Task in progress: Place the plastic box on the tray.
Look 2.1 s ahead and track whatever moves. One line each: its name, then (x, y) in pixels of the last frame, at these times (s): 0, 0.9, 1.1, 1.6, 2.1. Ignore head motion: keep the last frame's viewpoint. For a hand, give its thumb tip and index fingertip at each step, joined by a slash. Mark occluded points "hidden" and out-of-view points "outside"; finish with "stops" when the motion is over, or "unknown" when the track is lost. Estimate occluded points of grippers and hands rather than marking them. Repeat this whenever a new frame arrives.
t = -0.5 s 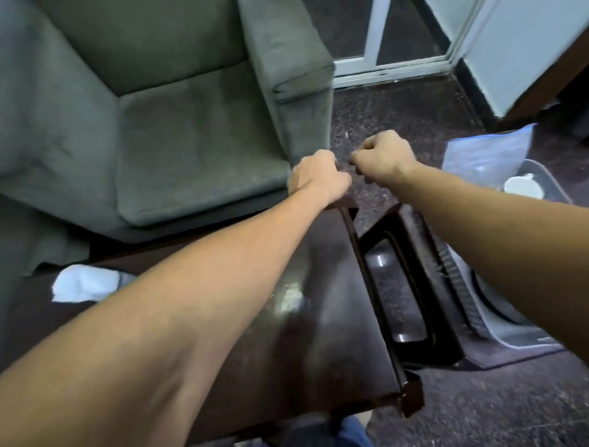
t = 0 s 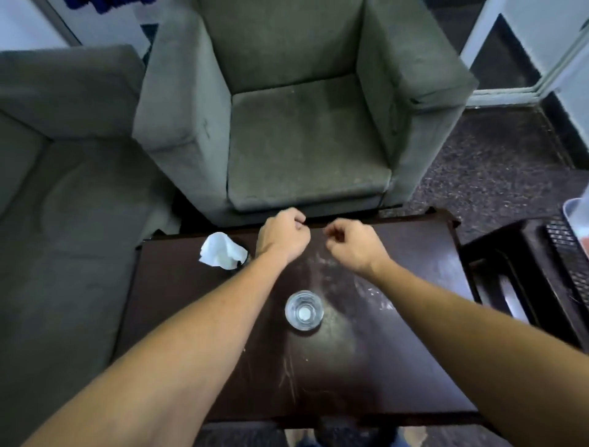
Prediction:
clear drinking glass: (304, 312) (299, 315) (298, 309) (298, 270) (298, 268)
left hand: (299, 228)/(306, 221) (302, 336)/(295, 295) (302, 330)/(296, 290) (301, 290)/(296, 254) (301, 288)/(294, 252)
right hand: (329, 243)/(323, 237) (299, 333)/(308, 297) (297, 327)/(307, 292) (296, 287)/(311, 253) (295, 287)/(312, 250)

